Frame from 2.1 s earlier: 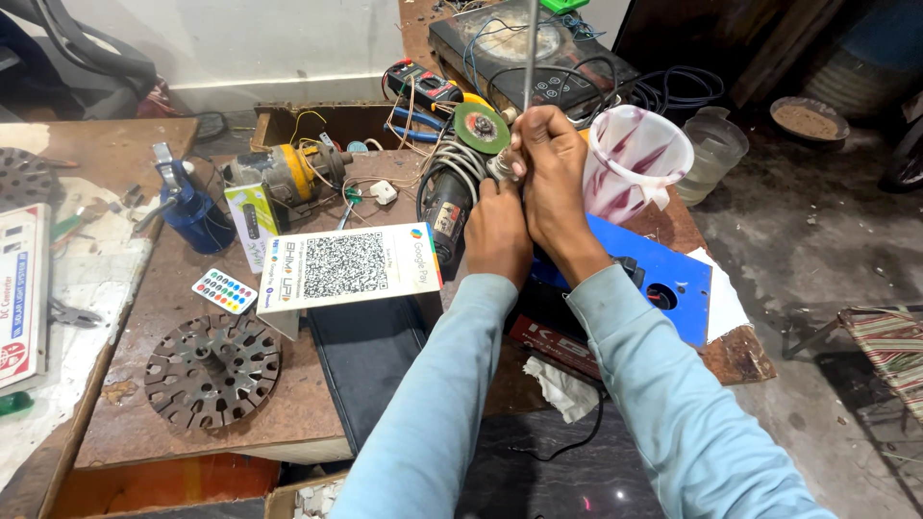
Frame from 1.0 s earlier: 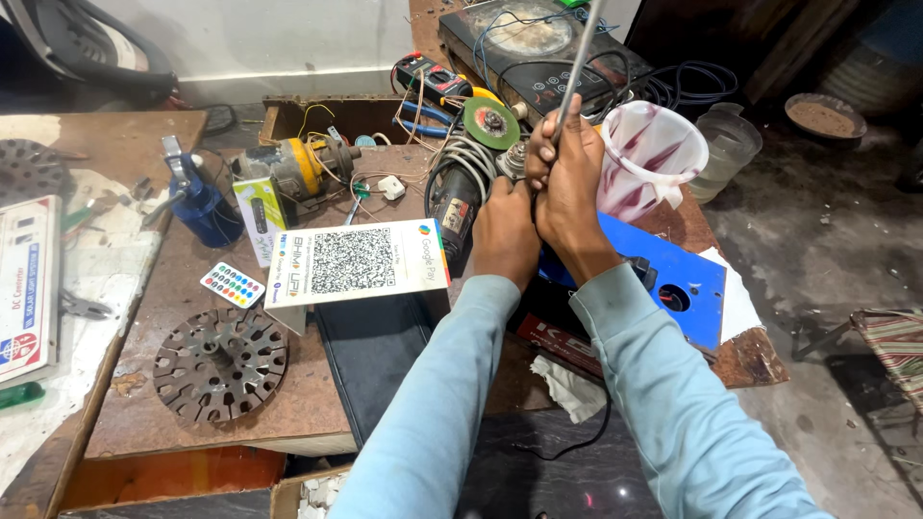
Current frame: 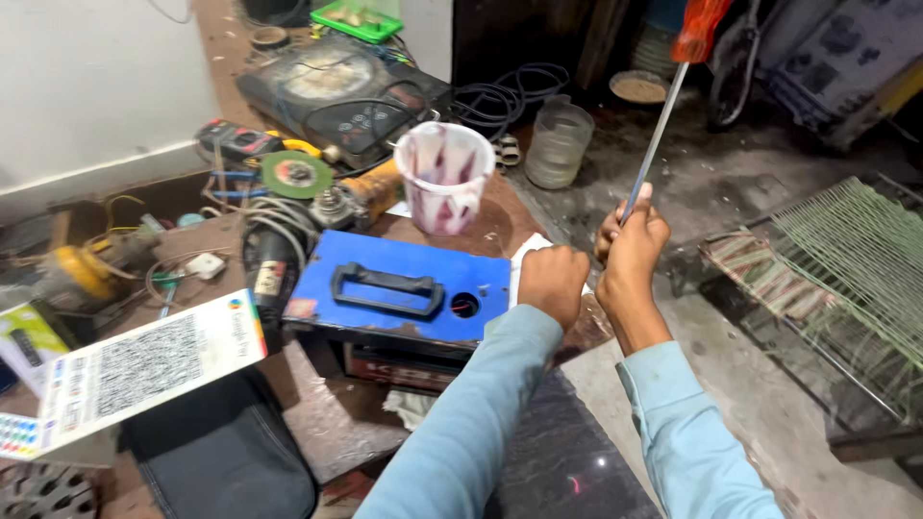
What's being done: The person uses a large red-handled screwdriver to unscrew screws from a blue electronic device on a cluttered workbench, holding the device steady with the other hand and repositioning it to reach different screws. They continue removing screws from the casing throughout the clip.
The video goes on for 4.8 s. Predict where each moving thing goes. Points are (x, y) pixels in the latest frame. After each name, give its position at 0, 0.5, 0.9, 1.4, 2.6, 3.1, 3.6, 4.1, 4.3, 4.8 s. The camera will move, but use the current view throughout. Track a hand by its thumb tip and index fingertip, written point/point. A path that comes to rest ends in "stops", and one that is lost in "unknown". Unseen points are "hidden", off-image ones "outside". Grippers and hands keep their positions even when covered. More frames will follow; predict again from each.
large red-handled screwdriver: (668, 108) (680, 183) (646, 155) (544, 197) (528, 236) (572, 206) (573, 212) (594, 196) (632, 119) (602, 122)
blue UPS device: (398, 307) (398, 307) (398, 307) (402, 310) (433, 329) (422, 353) (411, 361) (405, 366) (390, 371) (390, 371)
left hand: (581, 270)/(579, 270) (523, 319)/(521, 313) (537, 272)/(534, 253) (380, 221)/(329, 215) (363, 241)/(338, 260) (325, 268)/(326, 276) (300, 323)/(316, 310) (330, 315)/(322, 292) (463, 309)/(465, 288) (485, 312)/(500, 295)
right hand: (654, 180)/(625, 212) (660, 250)/(636, 278) (633, 218)/(609, 247) (514, 246)/(516, 276) (513, 286)/(499, 296) (538, 282)/(532, 311) (542, 282)/(518, 299) (556, 258)/(534, 274) (578, 204)/(556, 234) (557, 199)/(536, 243)

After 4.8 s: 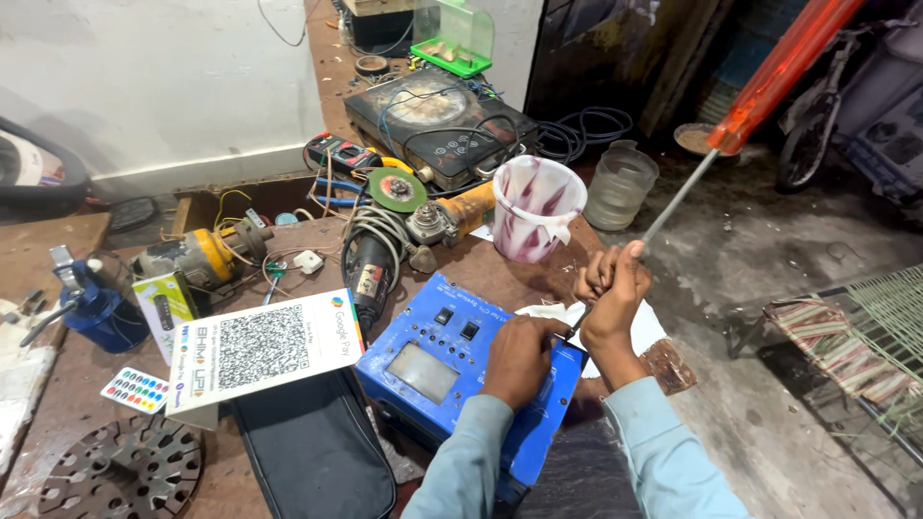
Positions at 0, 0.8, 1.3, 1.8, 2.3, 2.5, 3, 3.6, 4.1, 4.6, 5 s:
large red-handled screwdriver: (698, 173) (669, 170) (624, 171) (662, 162) (643, 163) (647, 164) (631, 165) (578, 166) (596, 164) (578, 163) (579, 162)
left hand: (547, 343)/(565, 329) (549, 343)/(567, 335) (572, 328)/(572, 319) (578, 328)/(569, 327) (581, 332)/(562, 324) (581, 334)/(560, 324) (574, 323)/(582, 321) (570, 325)/(551, 320) (575, 340)/(561, 334) (567, 324)/(553, 326) (573, 331)/(566, 322)
right hand: (642, 242)/(612, 282) (628, 243)/(603, 287) (608, 247)/(572, 285) (663, 152)/(657, 157) (668, 147)/(627, 168) (649, 176)/(635, 185) (646, 187)/(617, 190) (591, 225)/(569, 219) (598, 218)/(572, 230) (585, 225)/(565, 240) (572, 233)/(569, 239)

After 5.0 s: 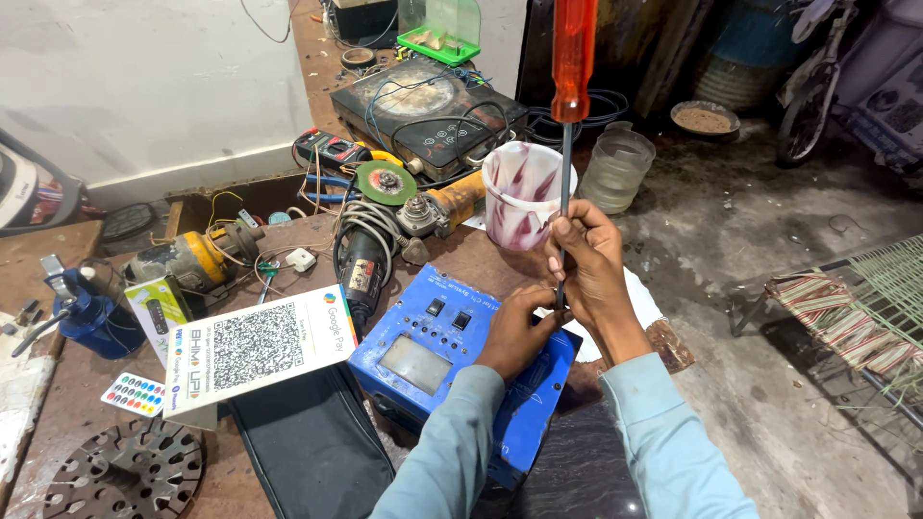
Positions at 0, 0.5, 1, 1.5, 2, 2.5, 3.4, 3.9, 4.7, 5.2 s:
large red-handled screwdriver: (567, 146) (580, 143) (595, 141) (600, 137) (635, 136) (656, 152) (591, 157) (519, 193) (539, 169) (555, 175)
left hand: (571, 316)/(563, 307) (567, 314)/(566, 301) (561, 330)/(557, 316) (561, 325)/(556, 308) (561, 300)/(559, 315) (548, 309)/(555, 301) (543, 316)/(549, 305) (550, 330)/(555, 306) (560, 333)/(550, 322) (558, 328)/(551, 316)
right hand: (563, 218)/(560, 224) (583, 219)/(566, 225) (593, 215)/(568, 234) (581, 225)/(573, 237) (624, 220)/(594, 243) (636, 215)/(598, 254) (595, 213)/(561, 261) (545, 245)/(527, 259) (559, 235)/(542, 255) (582, 245)/(563, 241)

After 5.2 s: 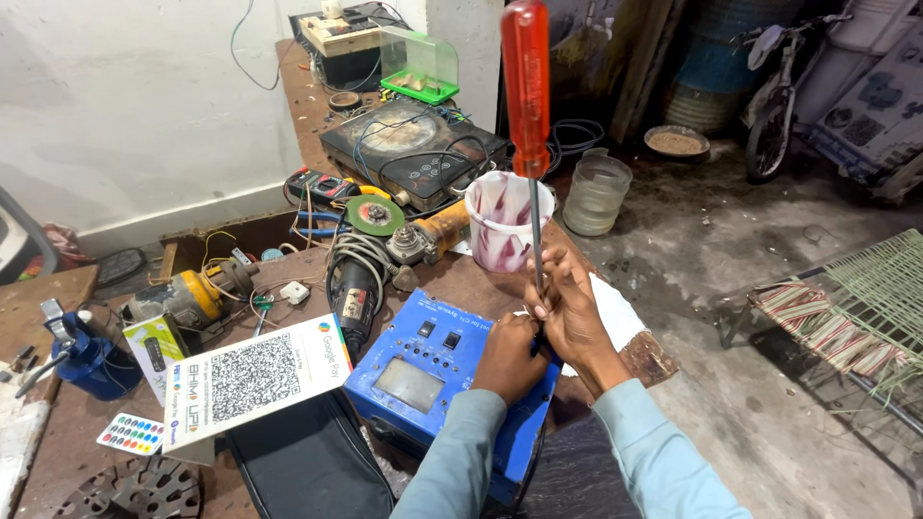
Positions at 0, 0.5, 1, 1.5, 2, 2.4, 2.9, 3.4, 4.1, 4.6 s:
large red-handled screwdriver: (534, 199) (563, 180) (644, 173) (737, 226) (746, 208) (760, 211) (756, 203) (619, 178) (461, 309) (461, 306)
left hand: (548, 346)/(542, 334) (549, 345)/(539, 338) (550, 340)/(537, 335) (550, 343)/(535, 337) (548, 341)/(533, 333) (553, 352)/(536, 337) (559, 347)/(545, 332) (553, 352)/(547, 336) (538, 350)/(541, 353) (533, 350)/(536, 355)
right hand: (564, 263)/(546, 261) (562, 251)/(544, 270) (576, 259)/(574, 268) (640, 248)/(616, 286) (634, 229)/(615, 270) (642, 226)/(624, 266) (633, 223)/(620, 266) (585, 229)/(586, 279) (479, 312)/(513, 327) (483, 313)/(500, 317)

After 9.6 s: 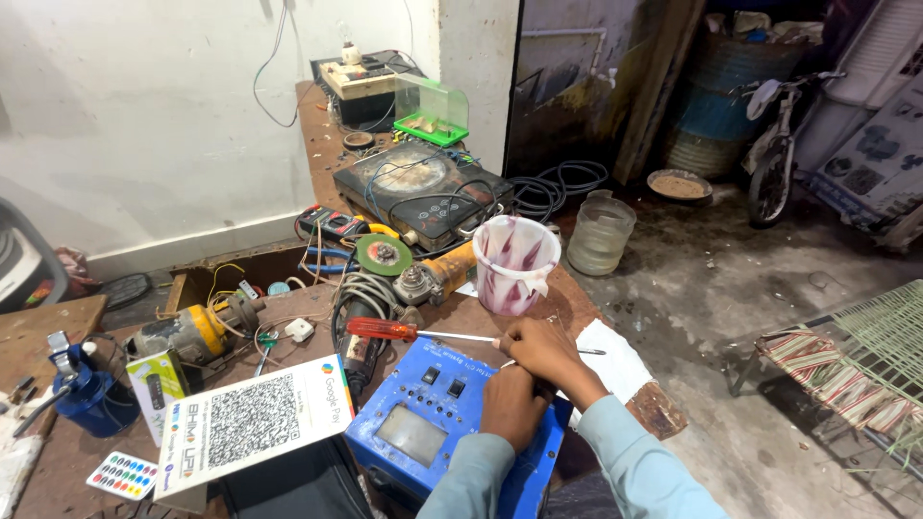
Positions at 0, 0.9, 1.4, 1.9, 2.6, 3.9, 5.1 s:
large red-handled screwdriver: (469, 337) (565, 333) (572, 342) (466, 302) (438, 180) (512, 186) (450, 196)
blue UPS device: (456, 437) (456, 437) (456, 437) (456, 437) (472, 441) stops
left hand: (548, 390)/(537, 387) (577, 402)/(568, 375) (588, 403)/(567, 390) (465, 311)/(459, 303) (443, 368)/(451, 333) (440, 359)/(454, 336) (461, 332)/(453, 312)
right hand: (494, 341)/(507, 345) (592, 347)/(600, 357) (612, 359)/(617, 367) (519, 318)/(524, 324) (453, 247)/(446, 282) (496, 243)/(478, 291) (456, 254)/(430, 276)

